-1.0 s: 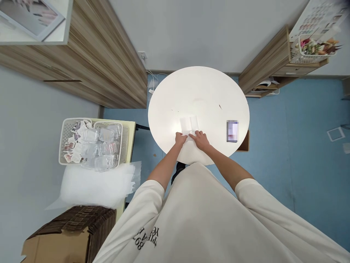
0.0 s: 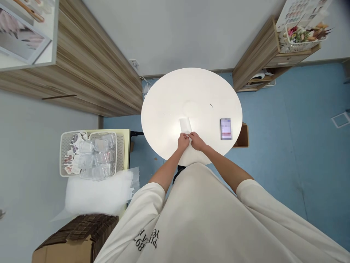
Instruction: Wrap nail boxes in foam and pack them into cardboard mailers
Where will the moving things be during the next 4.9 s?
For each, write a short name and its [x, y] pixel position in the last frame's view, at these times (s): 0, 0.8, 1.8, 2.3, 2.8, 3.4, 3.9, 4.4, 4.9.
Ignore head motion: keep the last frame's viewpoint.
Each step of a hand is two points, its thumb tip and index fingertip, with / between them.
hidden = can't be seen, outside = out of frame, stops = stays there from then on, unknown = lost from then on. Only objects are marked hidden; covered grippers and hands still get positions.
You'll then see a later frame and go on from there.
nail box wrapped in white foam: [186, 128] [186, 128] [187, 132] [187, 132] [181, 132] [159, 129] stops
left hand: [187, 139]/[188, 136] [186, 144]/[189, 136] [186, 146]/[187, 136] [185, 148]/[189, 137] [178, 147]/[180, 136] [155, 143]/[158, 131] [154, 142]/[156, 131] [161, 150]/[160, 139] [163, 178]/[158, 168]
right hand: [194, 142]/[187, 135] [194, 143]/[187, 136] [189, 133]/[190, 129] [193, 142]/[190, 135] [185, 144]/[183, 134] [163, 140]/[160, 130] [162, 140]/[161, 131] [173, 146]/[171, 139] [171, 169]/[167, 164]

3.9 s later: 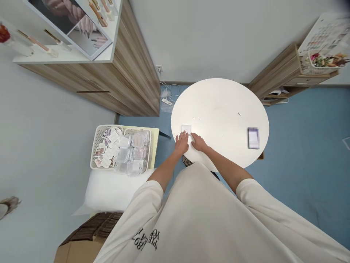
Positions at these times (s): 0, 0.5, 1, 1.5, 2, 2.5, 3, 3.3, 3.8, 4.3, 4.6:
brown cardboard mailer: [78, 251] [78, 251] [78, 251] [78, 251] [93, 245] [94, 242] [81, 259] [88, 242] [162, 170] [226, 142] [226, 136]
left hand: [185, 143]/[188, 133] [194, 152]/[193, 141] [196, 179]/[191, 169] [161, 225]/[153, 215] outside outside outside outside [176, 227]/[168, 213] [231, 166]/[230, 153] [226, 155]/[227, 145]
right hand: [193, 142]/[192, 133] [206, 148]/[202, 142] [204, 172]/[199, 166] [167, 209]/[160, 203] outside/[112, 260] [116, 258]/[114, 252] outside outside [186, 192]/[174, 185] [243, 153]/[236, 143] [240, 149]/[234, 142]

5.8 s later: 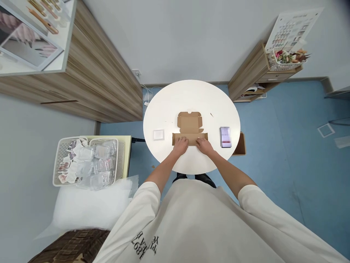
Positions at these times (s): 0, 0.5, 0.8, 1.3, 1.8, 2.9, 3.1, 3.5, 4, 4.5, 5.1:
left hand: [187, 146]/[188, 142] [189, 145]/[190, 140] [188, 145]/[191, 136] [188, 145]/[191, 139] [178, 145]/[176, 134] [185, 143]/[180, 138] [184, 142]/[180, 139] [183, 140]/[181, 141] [181, 141]/[181, 142] [188, 145]/[182, 131] [185, 145]/[183, 134]
right hand: [197, 144]/[196, 142] [200, 128]/[199, 126] [203, 126]/[199, 125] [195, 140]/[196, 130] [194, 144]/[195, 131] [194, 144]/[195, 133] [194, 145]/[195, 132] [194, 145]/[196, 131] [195, 144]/[196, 132] [195, 144]/[195, 132] [204, 144]/[204, 134]

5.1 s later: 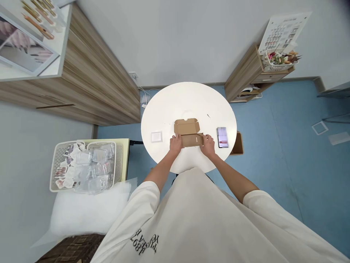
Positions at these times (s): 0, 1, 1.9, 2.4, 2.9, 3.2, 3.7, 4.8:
left hand: [183, 146]/[181, 136] [183, 146]/[182, 136] [183, 147]/[182, 135] [184, 147]/[182, 135] [184, 147]/[182, 136] [184, 147]/[182, 136] [184, 147]/[182, 136] [157, 140]/[154, 139]
right hand: [202, 145]/[202, 136] [199, 142]/[195, 136] [196, 141]/[195, 139] [198, 141]/[197, 139] [199, 140]/[199, 141] [196, 141]/[198, 137] [193, 146]/[194, 133] [194, 145]/[195, 133]

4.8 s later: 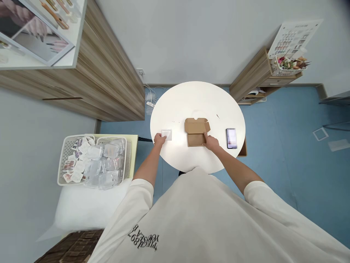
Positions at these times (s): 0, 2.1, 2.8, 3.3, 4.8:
nail box wrapped in white foam: [166, 134] [198, 139] [198, 139] [198, 139] hidden
left hand: [166, 137]/[163, 136] [185, 126]/[187, 129] [186, 122]/[189, 129] [187, 127]/[188, 132] [190, 140]/[188, 132]

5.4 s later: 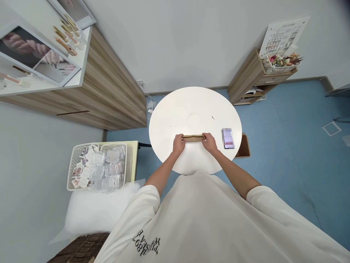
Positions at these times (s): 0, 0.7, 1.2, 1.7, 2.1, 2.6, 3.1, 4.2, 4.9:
brown cardboard mailer: [193, 138] [193, 138] [193, 137] [192, 138] [192, 138] [192, 138] [192, 139] [191, 144] [218, 138]
left hand: [184, 140]/[185, 136] [183, 140]/[186, 135] [182, 140]/[186, 136] [182, 141]/[185, 137] [182, 142]/[185, 138] [183, 140]/[183, 136] [184, 140]/[184, 137] [187, 153]/[185, 145] [211, 148]/[210, 140]
right hand: [204, 139]/[201, 134] [204, 138]/[201, 134] [204, 139]/[201, 134] [204, 139]/[201, 135] [205, 139]/[202, 137] [203, 138]/[202, 135] [202, 138]/[200, 134] [200, 150]/[200, 146] [226, 147]/[226, 142]

